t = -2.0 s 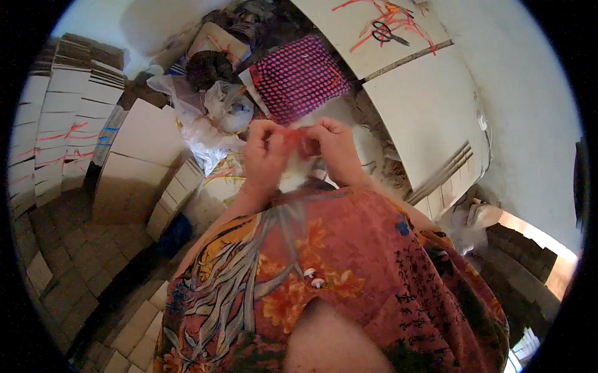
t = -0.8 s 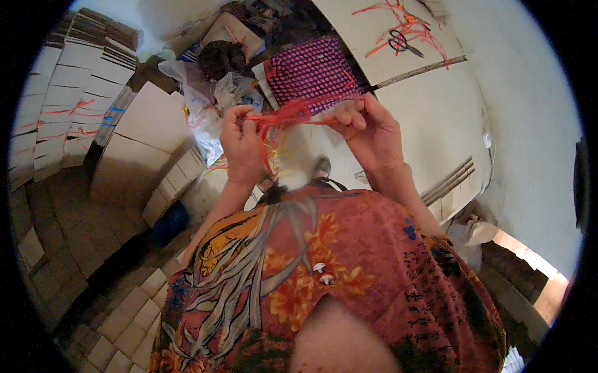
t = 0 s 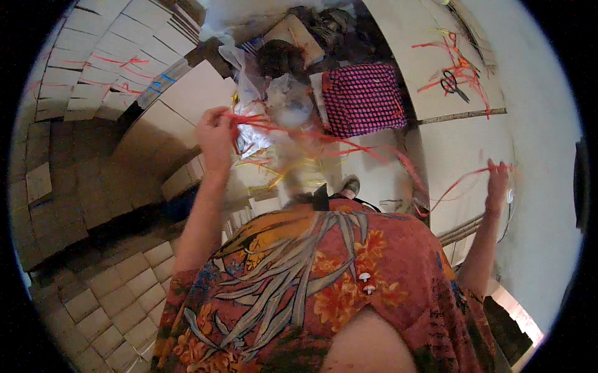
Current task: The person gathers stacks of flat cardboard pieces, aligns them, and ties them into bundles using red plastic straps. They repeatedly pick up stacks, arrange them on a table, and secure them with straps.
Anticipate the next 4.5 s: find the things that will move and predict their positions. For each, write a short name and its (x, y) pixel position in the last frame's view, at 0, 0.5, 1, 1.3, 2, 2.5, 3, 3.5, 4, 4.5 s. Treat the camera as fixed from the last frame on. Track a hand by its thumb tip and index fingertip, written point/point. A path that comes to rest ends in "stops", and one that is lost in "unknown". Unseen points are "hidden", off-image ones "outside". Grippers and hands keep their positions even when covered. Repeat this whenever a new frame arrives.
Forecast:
red plastic straps: (350, 146) (339, 128) (353, 127) (351, 131) (355, 124) (359, 136) (357, 148) (352, 144) (361, 147) (341, 146)
left hand: (226, 114)/(225, 110) (320, 127)/(318, 121) (338, 139)/(338, 128) (344, 140)/(345, 135) (347, 142)/(347, 142) (340, 145)/(341, 140) (349, 155)/(352, 149) (329, 144)/(332, 138) (330, 168)/(331, 158) (309, 126)/(309, 119)
right hand: (492, 161)/(498, 158) (349, 138)/(351, 131) (359, 128)/(356, 124) (356, 136)/(351, 131) (364, 145)/(362, 139) (370, 148)/(366, 143) (362, 140)/(350, 143) (372, 137)/(361, 144) (397, 129)/(385, 131) (374, 149)/(369, 152)

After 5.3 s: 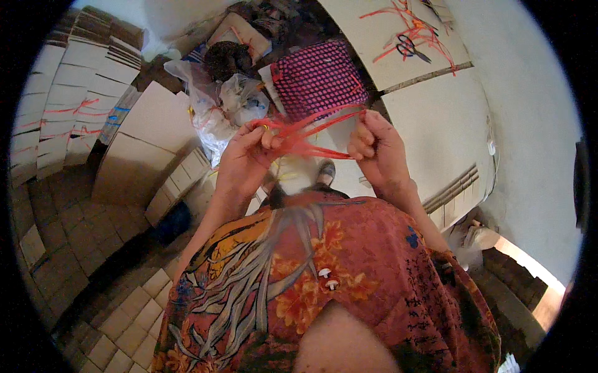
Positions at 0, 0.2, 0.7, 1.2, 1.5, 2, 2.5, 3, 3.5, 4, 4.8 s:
red plastic straps: (308, 135) (323, 135) (307, 138) (328, 162) (275, 154) (292, 147) (301, 130) (279, 127) (333, 125) (354, 139) (357, 141)
left hand: (258, 131)/(265, 124) (266, 136)/(271, 130) (219, 124)/(219, 121) (233, 141)/(243, 143) (271, 150)/(280, 142) (257, 144)/(256, 142) (249, 136)/(253, 133) (136, 156)/(142, 151) (133, 247)/(134, 244) (329, 118)/(338, 133) (320, 149)/(319, 158)
right hand: (371, 113)/(370, 123) (397, 104)/(396, 118) (429, 123)/(420, 129) (444, 118)/(443, 115) (307, 151)/(303, 124) (345, 129)/(341, 139) (378, 114)/(375, 123) (381, 122)/(384, 128) (445, 100)/(440, 104) (393, 118)/(386, 128) (435, 134)/(409, 109)

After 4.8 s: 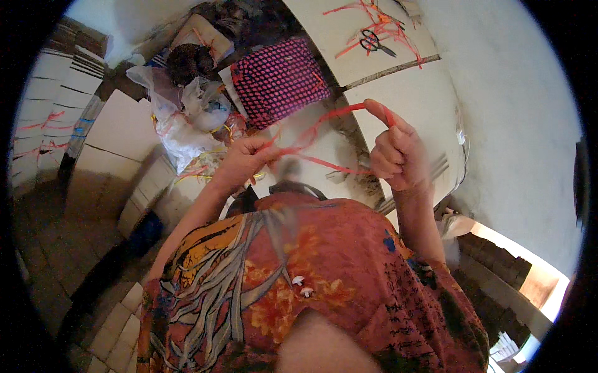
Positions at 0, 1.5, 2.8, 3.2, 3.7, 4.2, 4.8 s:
red plastic straps: (313, 140) (312, 127) (294, 152) (291, 155) (324, 151) (349, 169) (405, 183)
left hand: (276, 151)/(277, 160) (194, 116)/(195, 119) (148, 165)/(153, 166) (254, 176)/(260, 163) (213, 203)/(218, 198) (242, 160)/(246, 161) (409, 187)/(397, 192)
right hand: (395, 128)/(367, 103) (486, 165)/(459, 157) (487, 131)/(484, 128) (311, 142)/(296, 149) (373, 115)/(363, 116) (381, 165)/(367, 164) (438, 188)/(427, 175)

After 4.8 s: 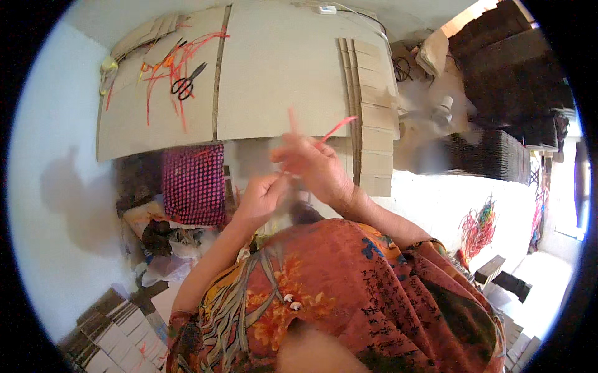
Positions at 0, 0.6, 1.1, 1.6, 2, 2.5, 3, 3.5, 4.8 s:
red plastic straps: (297, 159) (318, 128) (257, 100) (248, 65) (278, 66) (278, 66) (278, 66) (278, 66) hidden
thin stack of slotted cardboard pieces: (370, 114) (370, 114) (370, 114) (370, 114) (370, 114) (359, 119) (344, 127) (342, 116) (336, 262)
left hand: (285, 176)/(290, 187) (292, 145)/(290, 153) (138, 144)/(137, 146) (131, 88)/(129, 88) (153, 77)/(153, 73) (328, 123)/(324, 125) (341, 128)/(339, 129) (338, 131)/(343, 132) (344, 261)/(347, 257)
right hand: (305, 137)/(283, 144) (309, 128)/(304, 132) (367, 65)/(365, 67) (335, 52)/(333, 53) (337, 85)/(350, 87) (374, 148)/(385, 152) (359, 145)/(368, 147) (353, 176)/(364, 178) (334, 304)/(330, 305)

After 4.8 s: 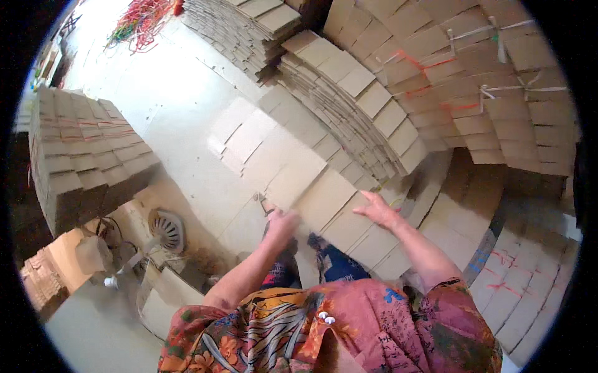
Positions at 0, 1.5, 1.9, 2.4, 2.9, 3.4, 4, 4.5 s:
thin stack of slotted cardboard pieces: (304, 186) (305, 135) hidden hidden hidden hidden hidden hidden
medium stack of slotted cardboard pieces: (308, 131) (306, 140) (302, 137) (299, 118) (339, 74) (335, 64) (335, 64) (325, 80)
thick stack of slotted cardboard pieces: (348, 107) (348, 107) (348, 107) (348, 107) (348, 107) (348, 107) (348, 107) (327, 116)
left hand: (295, 218)/(288, 209) (309, 144)/(306, 148) (309, 153)/(301, 156) (306, 163)/(314, 166) (350, 101)/(347, 104) (324, 116)/(322, 123) (318, 98)/(327, 101) (321, 135)/(329, 135)
right hand: (351, 212)/(356, 193) (322, 152)/(329, 138) (318, 154)/(322, 148) (332, 167)/(336, 145) (362, 103)/(367, 86) (371, 96)/(376, 78) (377, 102)/(385, 83) (379, 105)/(386, 89)

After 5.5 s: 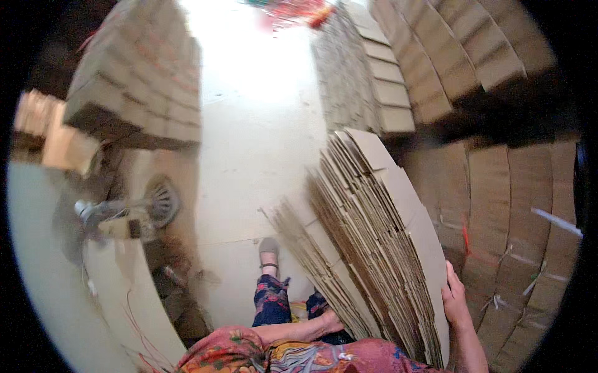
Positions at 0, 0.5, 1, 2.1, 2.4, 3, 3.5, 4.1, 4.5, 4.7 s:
medium stack of slotted cardboard pieces: (406, 242) (397, 185) (319, 184) hidden hidden hidden hidden hidden hidden hidden
thick stack of slotted cardboard pieces: (369, 247) (372, 203) (317, 211) (269, 252) (263, 261) stops
left hand: (349, 299)/(358, 299) (367, 238)/(372, 230) (340, 232)/(337, 220) (276, 277)/(286, 272) (242, 295)/(233, 304) (237, 294)/(228, 299) (239, 295)/(225, 294) (233, 290)/(218, 288) (228, 284)/(218, 290) (227, 282)/(214, 280)
right hand: (440, 285)/(446, 257) (448, 187)/(439, 162) (355, 152)/(331, 135) (272, 234)/(265, 216) stops

